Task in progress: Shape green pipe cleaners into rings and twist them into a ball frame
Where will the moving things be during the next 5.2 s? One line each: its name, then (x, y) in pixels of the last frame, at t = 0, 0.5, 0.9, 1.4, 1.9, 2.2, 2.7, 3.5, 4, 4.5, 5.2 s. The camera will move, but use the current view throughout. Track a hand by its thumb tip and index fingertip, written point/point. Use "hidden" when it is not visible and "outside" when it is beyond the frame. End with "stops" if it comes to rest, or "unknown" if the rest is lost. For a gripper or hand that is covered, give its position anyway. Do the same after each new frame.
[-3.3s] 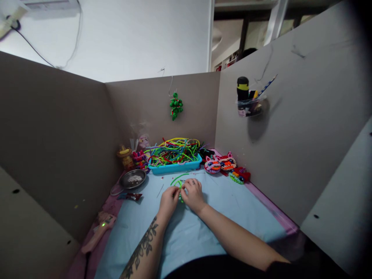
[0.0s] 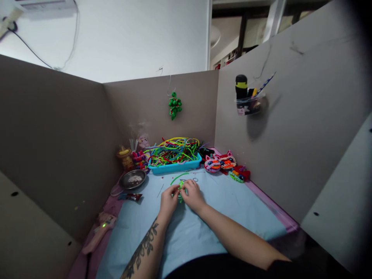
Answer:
green pipe cleaner ball frame: (181, 191) (180, 190) (181, 191) (181, 194) (182, 196) (180, 194) (180, 192) (181, 193) (182, 193) (180, 191) (173, 188)
left hand: (179, 190)/(180, 187) (179, 192)/(181, 193) (177, 192)/(181, 192) (178, 190)/(180, 192) (179, 192)/(182, 194) (177, 189)/(179, 192) (178, 189)/(180, 191) (179, 190)/(181, 192) (180, 190)/(181, 190) (180, 188)/(179, 191) (168, 185)/(169, 184)
right hand: (183, 189)/(182, 191) (182, 188)/(182, 189) (183, 188)/(180, 187) (183, 189)/(180, 189) (183, 189)/(180, 190) (183, 190)/(180, 191) (181, 190)/(180, 189) (184, 188)/(184, 191) (184, 188)/(183, 190) (182, 191)/(180, 191) (190, 183)/(189, 180)

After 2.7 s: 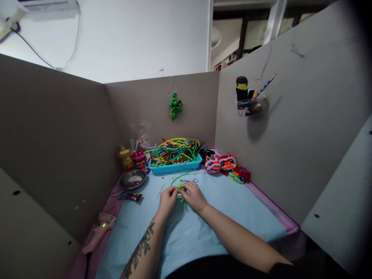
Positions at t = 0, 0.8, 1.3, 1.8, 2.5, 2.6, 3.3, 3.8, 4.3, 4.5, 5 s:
green pipe cleaner ball frame: (180, 193) (182, 193) (182, 194) (180, 192) (173, 188) (174, 189) (180, 188) stops
left hand: (178, 189)/(180, 191) (179, 191)/(181, 192) (181, 190)/(182, 191) (180, 188)/(179, 191) (168, 185)/(170, 185) (168, 185)/(169, 185) (178, 186)/(178, 188) (180, 189)/(179, 188) (180, 187)/(179, 191) stops
right hand: (181, 190)/(180, 190) (184, 188)/(184, 192) (184, 188)/(184, 191) (182, 192)/(180, 191) (190, 183)/(189, 180) (189, 185)/(188, 182) (181, 189)/(180, 188) (183, 188)/(181, 189) (183, 189)/(180, 189) stops

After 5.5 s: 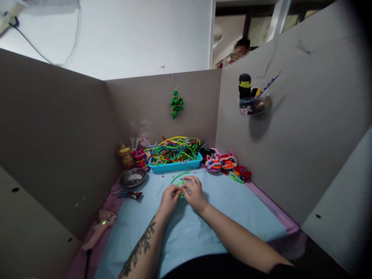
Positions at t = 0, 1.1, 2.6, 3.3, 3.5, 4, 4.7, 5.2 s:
green pipe cleaner ball frame: (181, 191) (182, 192) (178, 189) (176, 188) (176, 189) (176, 185) (178, 188) (178, 189)
left hand: (181, 191)/(183, 192) (167, 179)/(177, 181) (176, 184)/(176, 188) (172, 184)/(174, 185) (171, 184)/(173, 185) (171, 182)/(171, 186) (176, 184)/(176, 191) (175, 184)/(176, 190)

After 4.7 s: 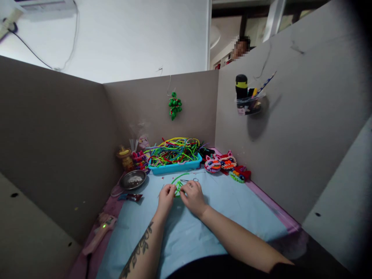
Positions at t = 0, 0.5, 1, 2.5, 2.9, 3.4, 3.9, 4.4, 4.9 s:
left hand: (176, 186)/(176, 192) (175, 185)/(176, 191) (168, 184)/(169, 185) (173, 186)/(174, 186) (172, 183)/(172, 190) (181, 192)/(182, 194) stops
right hand: (182, 191)/(181, 192) (183, 188)/(182, 189) (188, 181)/(186, 179) (184, 191)/(180, 188) (188, 186)/(184, 183) (184, 190)/(181, 190) (185, 189)/(182, 190) (183, 190)/(182, 190) (183, 192)/(177, 190)

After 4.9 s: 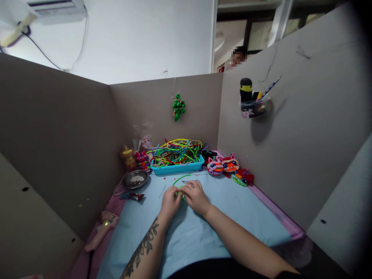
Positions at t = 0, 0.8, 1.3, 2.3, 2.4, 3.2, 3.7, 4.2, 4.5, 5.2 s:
left hand: (181, 194)/(182, 195) (182, 194)/(183, 194) (183, 193)/(182, 195) (182, 197)/(182, 195) (183, 198)/(183, 196) (174, 184)/(173, 184) (175, 185)/(176, 185) (175, 188)/(172, 187) (175, 187)/(174, 186) (170, 188)/(167, 186)
right hand: (185, 193)/(179, 191) (185, 192)/(184, 194) (188, 187)/(184, 186) (184, 194)/(183, 196) (185, 194)/(184, 197) (187, 188)/(185, 185) (183, 195)/(184, 196) (183, 195)/(183, 196) (183, 196)/(184, 198) (187, 187)/(185, 180)

